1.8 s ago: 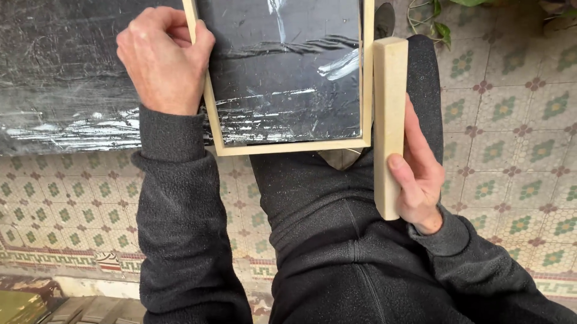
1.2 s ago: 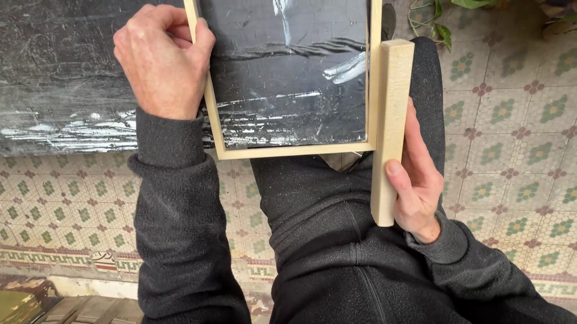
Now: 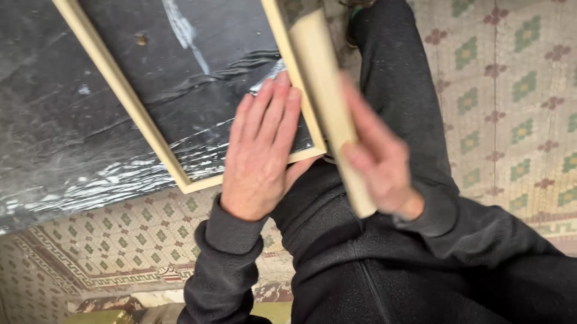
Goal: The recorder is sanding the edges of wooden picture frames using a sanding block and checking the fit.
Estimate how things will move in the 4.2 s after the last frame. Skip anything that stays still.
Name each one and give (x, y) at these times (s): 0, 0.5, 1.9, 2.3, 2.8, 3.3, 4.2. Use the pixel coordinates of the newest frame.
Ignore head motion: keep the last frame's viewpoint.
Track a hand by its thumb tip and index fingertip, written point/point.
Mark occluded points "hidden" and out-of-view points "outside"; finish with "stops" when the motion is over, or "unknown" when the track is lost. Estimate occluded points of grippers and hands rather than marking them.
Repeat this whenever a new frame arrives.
large rectangular wooden picture frame: (194, 50) (202, 58) (225, 86) (230, 82) (237, 95) (231, 85) (209, 51)
long wooden sanding block: (332, 115) (318, 76) (353, 142) (352, 113) (317, 124) (346, 174) (317, 29)
left hand: (317, 158)/(291, 88) (324, 157)/(301, 88) (340, 152)/(304, 93) (346, 152)/(307, 91) (344, 154)/(309, 97) (349, 155)/(312, 93) (325, 169)/(298, 96)
right hand: (354, 146)/(358, 89) (340, 80)/(333, 34) (439, 179)/(357, 97) (461, 153)/(354, 79) (374, 178)/(338, 86) (339, 180)/(355, 116) (317, 33)/outside

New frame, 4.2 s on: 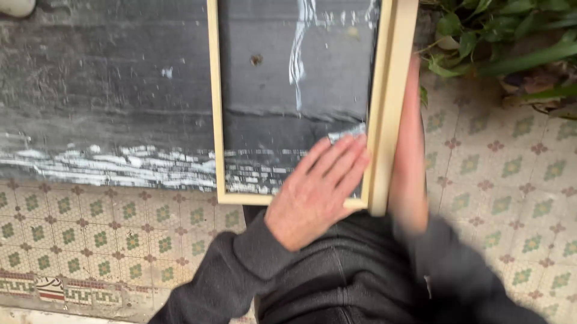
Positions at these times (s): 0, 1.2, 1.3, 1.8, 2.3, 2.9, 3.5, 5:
large rectangular wooden picture frame: (297, 81) (291, 82) (292, 79) (295, 78) (302, 71) (293, 88) (298, 86) (304, 104)
long wooden sanding block: (393, 103) (414, 91) outside outside outside outside (388, 142) (387, 149)
left hand: (355, 211)/(365, 147) (351, 214)/(360, 156) (349, 212)/(358, 153) (353, 208)/(354, 151) (361, 201)/(364, 142) (346, 213)/(361, 153) (347, 206)/(364, 146) (357, 203)/(363, 146)
right hand: (403, 109)/(405, 75) (407, 110)/(427, 47) outside outside (435, 286)/(448, 191) outside (382, 152)/(402, 102) (375, 165)/(402, 121)

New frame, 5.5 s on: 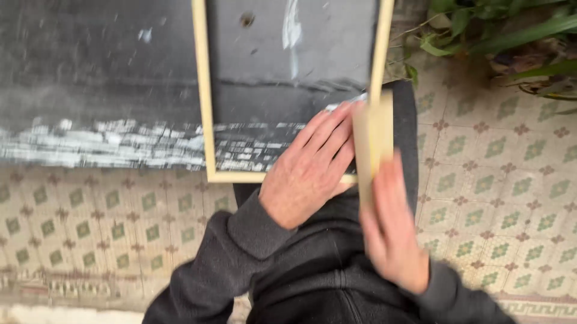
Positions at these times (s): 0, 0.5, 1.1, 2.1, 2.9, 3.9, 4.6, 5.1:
large rectangular wooden picture frame: (290, 59) (286, 62) (288, 40) (284, 55) (250, 78) (296, 56) (261, 82) (250, 84)
long wooden sanding block: (375, 167) (446, 59) (444, 129) (471, 129) (386, 163) (408, 130) (379, 91) (388, 69)
left hand: (354, 178)/(358, 113) (341, 179)/(357, 110) (362, 184)/(380, 158) outside (142, 82)/(131, 76) (342, 158)/(362, 113) (342, 167)/(359, 110) (351, 174)/(359, 115)
right hand: (366, 195)/(378, 157) (463, 49)/(461, 46) (442, 139)/(457, 113) (468, 148)/(486, 117) (391, 188)/(399, 144) (411, 162)/(418, 120) (404, 81)/(386, 65) (384, 80)/(400, 34)

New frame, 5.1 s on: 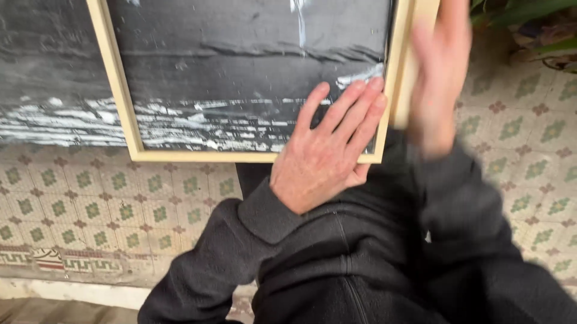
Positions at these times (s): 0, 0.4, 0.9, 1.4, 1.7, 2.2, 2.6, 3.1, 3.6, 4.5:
large rectangular wooden picture frame: (254, 63) (255, 67) (249, 68) (249, 53) (263, 63) (278, 51) (291, 35) (270, 46) (264, 65) (254, 74)
long wooden sanding block: (417, 40) (412, 68) (405, 32) (407, 6) (416, 59) (414, 9) (414, 74) (429, 10) outside (405, 42)
left hand: (369, 165)/(381, 97) (367, 165)/(377, 98) (365, 164)/(375, 96) (362, 163)/(373, 92) (362, 164)/(379, 95) (364, 164)/(362, 98) (369, 159)/(360, 96) (368, 159)/(360, 93) (364, 160)/(375, 91) (369, 155)/(374, 88)
right hand: (414, 53)/outside (410, 62)/(434, 19) (412, 50)/(446, 0) (416, 14)/outside (409, 81)/(437, 16) (402, 30)/outside (401, 91)/(431, 25) (455, 28)/outside outside (409, 73)/(445, 31)

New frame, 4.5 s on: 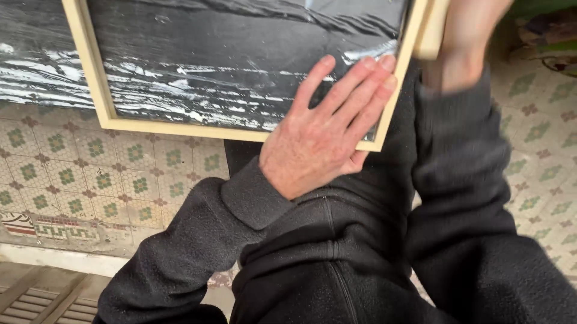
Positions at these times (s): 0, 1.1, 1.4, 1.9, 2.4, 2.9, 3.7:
large rectangular wooden picture frame: (245, 40) (248, 29) (246, 19) outside (253, 32) (263, 35) (250, 44)
long wooden sanding block: (434, 22) (429, 88) outside (444, 115) outside outside outside
left hand: (369, 151)/(390, 75) (370, 158)/(397, 77) (368, 156)/(394, 79) (368, 147)/(409, 61) (366, 147)/(393, 75) (366, 157)/(397, 86) (364, 154)/(386, 85)
right hand: (434, 61)/(482, 15) (414, 130)/(451, 65) outside (451, 145)/(470, 95) (436, 37)/outside outside (430, 24)/outside

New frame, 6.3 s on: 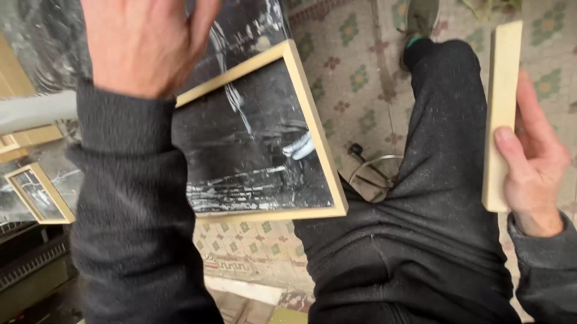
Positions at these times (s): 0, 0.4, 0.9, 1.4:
large rectangular wooden picture frame: (233, 144) (246, 160) (243, 163) (244, 167)
long wooden sanding block: (501, 117) (490, 109) (464, 109) (460, 117)
right hand: (496, 129)/(521, 82) (486, 120)/(505, 69) (463, 117)/(481, 68) (458, 124)/(475, 76)

